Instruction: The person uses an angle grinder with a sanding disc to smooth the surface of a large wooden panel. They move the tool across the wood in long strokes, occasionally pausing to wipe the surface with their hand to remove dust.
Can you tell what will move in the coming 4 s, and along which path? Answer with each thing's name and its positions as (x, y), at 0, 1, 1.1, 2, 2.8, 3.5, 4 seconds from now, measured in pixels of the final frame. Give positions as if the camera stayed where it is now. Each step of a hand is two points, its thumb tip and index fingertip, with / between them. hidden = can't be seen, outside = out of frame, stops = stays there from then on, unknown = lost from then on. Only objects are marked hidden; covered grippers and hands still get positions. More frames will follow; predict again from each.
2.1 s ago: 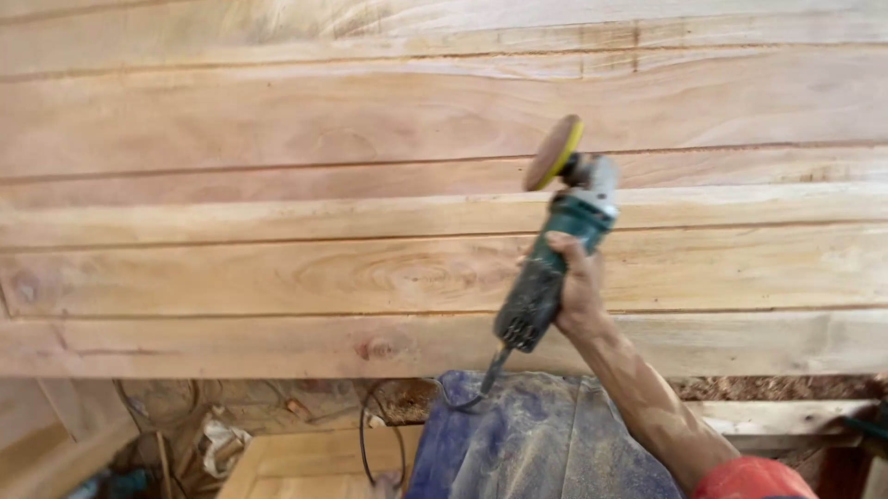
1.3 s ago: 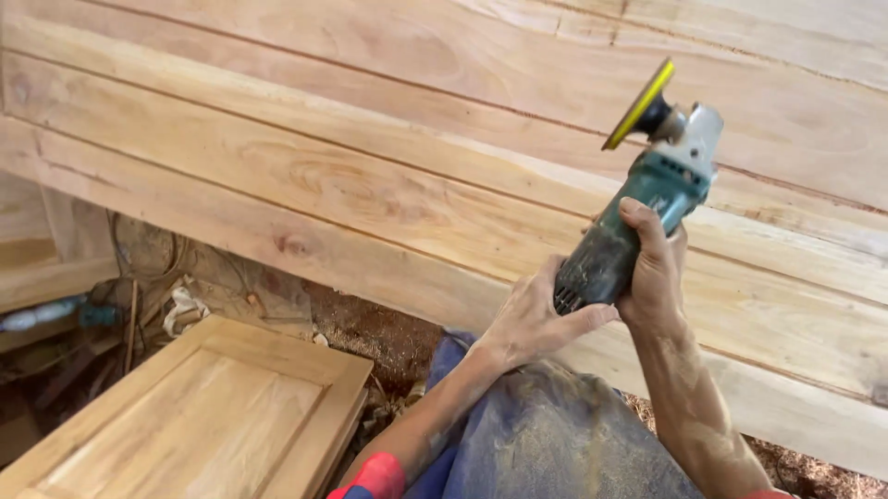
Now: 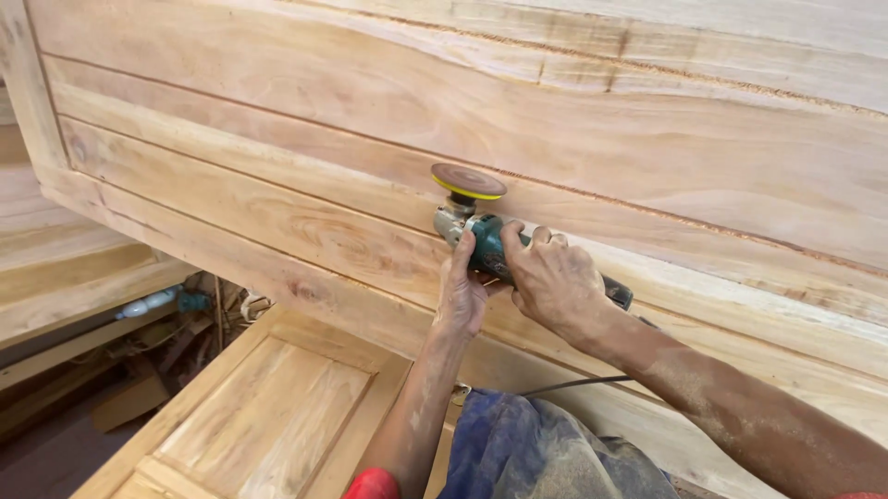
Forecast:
teal corded angle grinder with sanding disc: (493, 241) (521, 239) (522, 239) (526, 240) (544, 258) (531, 247) (533, 246)
left hand: (467, 228)/(490, 236) (499, 227)/(522, 232) (501, 232)/(521, 232) (507, 227)/(524, 230) (526, 256)/(538, 256) (509, 247)/(520, 245) (511, 246)/(524, 245)
right hand: (520, 290)/(523, 228) (565, 286)/(551, 225) (563, 277)/(551, 223) (561, 291)/(555, 228) (581, 309)/(578, 249) (569, 287)/(564, 236) (572, 285)/(564, 236)

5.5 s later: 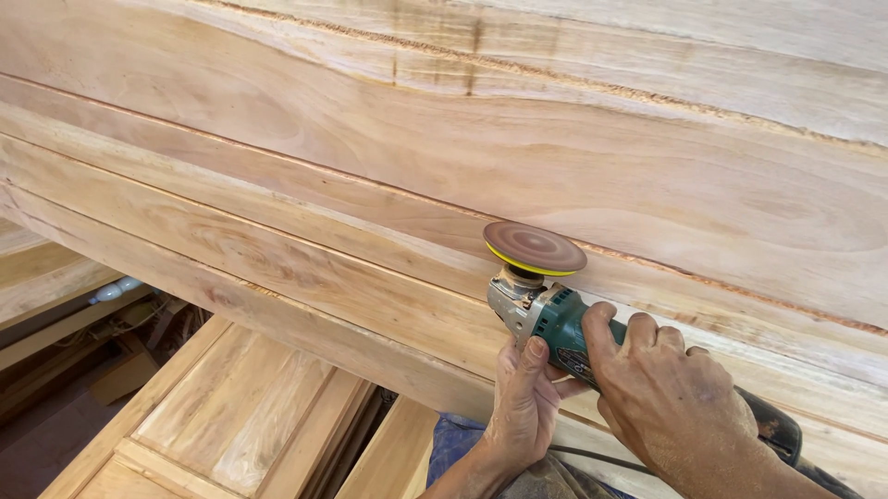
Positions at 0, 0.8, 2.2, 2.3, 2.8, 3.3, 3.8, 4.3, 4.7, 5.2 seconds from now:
teal corded angle grinder with sanding disc: (565, 326) (674, 396) (792, 414) (793, 412) (814, 420) (850, 426) outside outside outside outside
left hand: (539, 340)/(552, 315) (648, 417)/(653, 380) (783, 443)/(764, 390) (788, 444)/(762, 383) (813, 451)/(783, 399) (848, 457)/(818, 406) outside outside outside outside
right hand: (619, 391)/(610, 317) (705, 484)/(727, 392) (822, 494)/(846, 407) (826, 490)/(851, 405) outside/(875, 412) outside outside outside outside outside

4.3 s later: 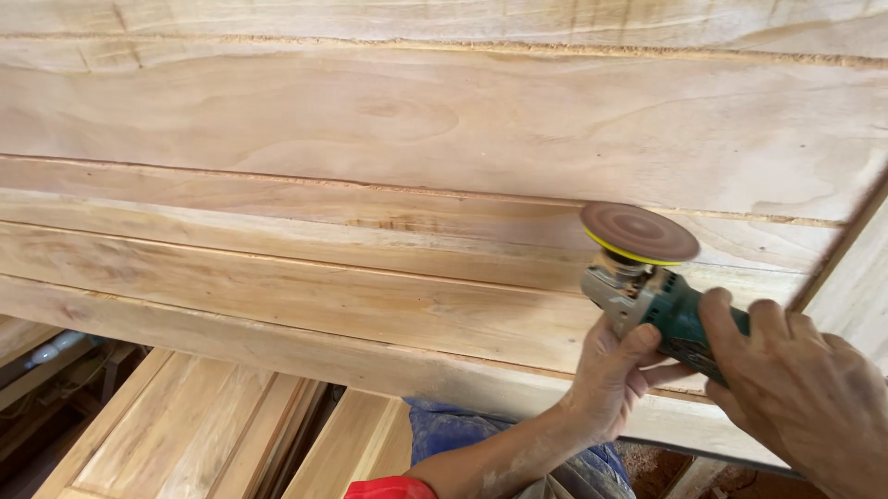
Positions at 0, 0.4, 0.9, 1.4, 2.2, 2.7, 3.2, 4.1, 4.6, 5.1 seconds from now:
teal corded angle grinder with sanding disc: (677, 313) (758, 351) (768, 410) (734, 334) (733, 273) (720, 270) (674, 268) (695, 274) (729, 276) (600, 272)
left hand: (655, 333)/(659, 305) (692, 412)/(697, 377) outside/(652, 383) (584, 332)/(623, 302) (588, 280)/(613, 255) (577, 287)/(603, 255) (539, 286)/(566, 251) (558, 291)/(584, 256) (609, 315)/(620, 254) (483, 292)/(504, 260)
right hand: (710, 393)/(723, 306) (713, 426)/(783, 371) (727, 468)/(705, 382) (760, 352)/(723, 301) (744, 306)/(713, 259) (734, 296)/(706, 253) (689, 289)/(661, 248) (711, 302)/(676, 257) (749, 306)/(713, 260) (616, 294)/(600, 253)

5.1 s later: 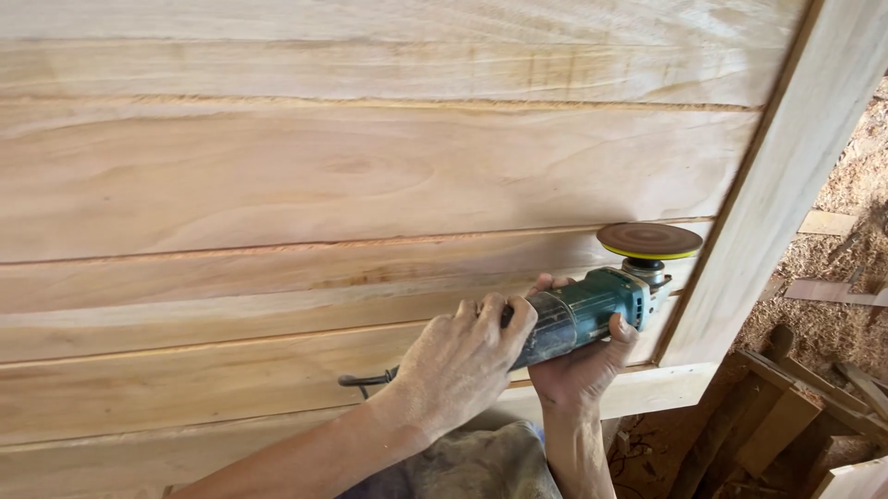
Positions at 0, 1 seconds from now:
teal corded angle grinder with sanding disc: (597, 302) (328, 380)
left hand: (495, 340)/(512, 308) (283, 496)/(248, 414)
right hand: (615, 318)/(582, 283) (322, 396)/(302, 366)

